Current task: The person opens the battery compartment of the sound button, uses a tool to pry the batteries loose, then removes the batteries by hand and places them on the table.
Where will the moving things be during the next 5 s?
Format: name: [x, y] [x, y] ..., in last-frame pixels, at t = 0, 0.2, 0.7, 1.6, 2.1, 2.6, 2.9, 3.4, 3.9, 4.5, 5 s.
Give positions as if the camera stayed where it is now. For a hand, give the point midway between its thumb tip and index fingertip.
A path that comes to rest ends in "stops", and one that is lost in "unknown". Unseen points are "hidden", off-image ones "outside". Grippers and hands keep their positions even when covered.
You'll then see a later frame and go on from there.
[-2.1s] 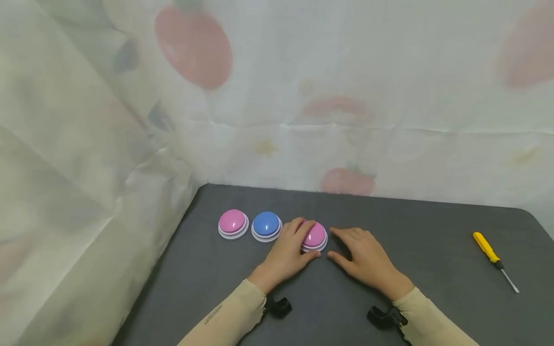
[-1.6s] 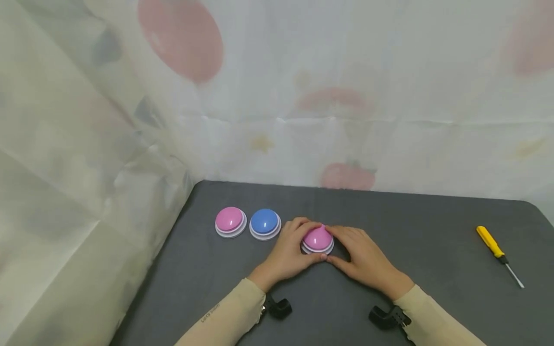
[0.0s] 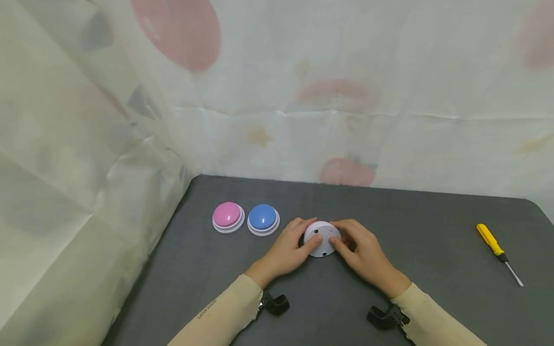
left hand: [315, 230] [311, 226] [311, 228] [313, 228] [317, 237] stops
right hand: [325, 235] [327, 238] [324, 234] [325, 241] [321, 246] [321, 251] [320, 253] [316, 253] [318, 254] stops

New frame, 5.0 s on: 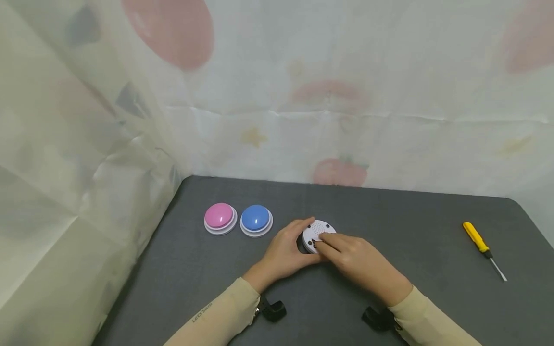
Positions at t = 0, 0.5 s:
right hand: [314, 250] [324, 240]

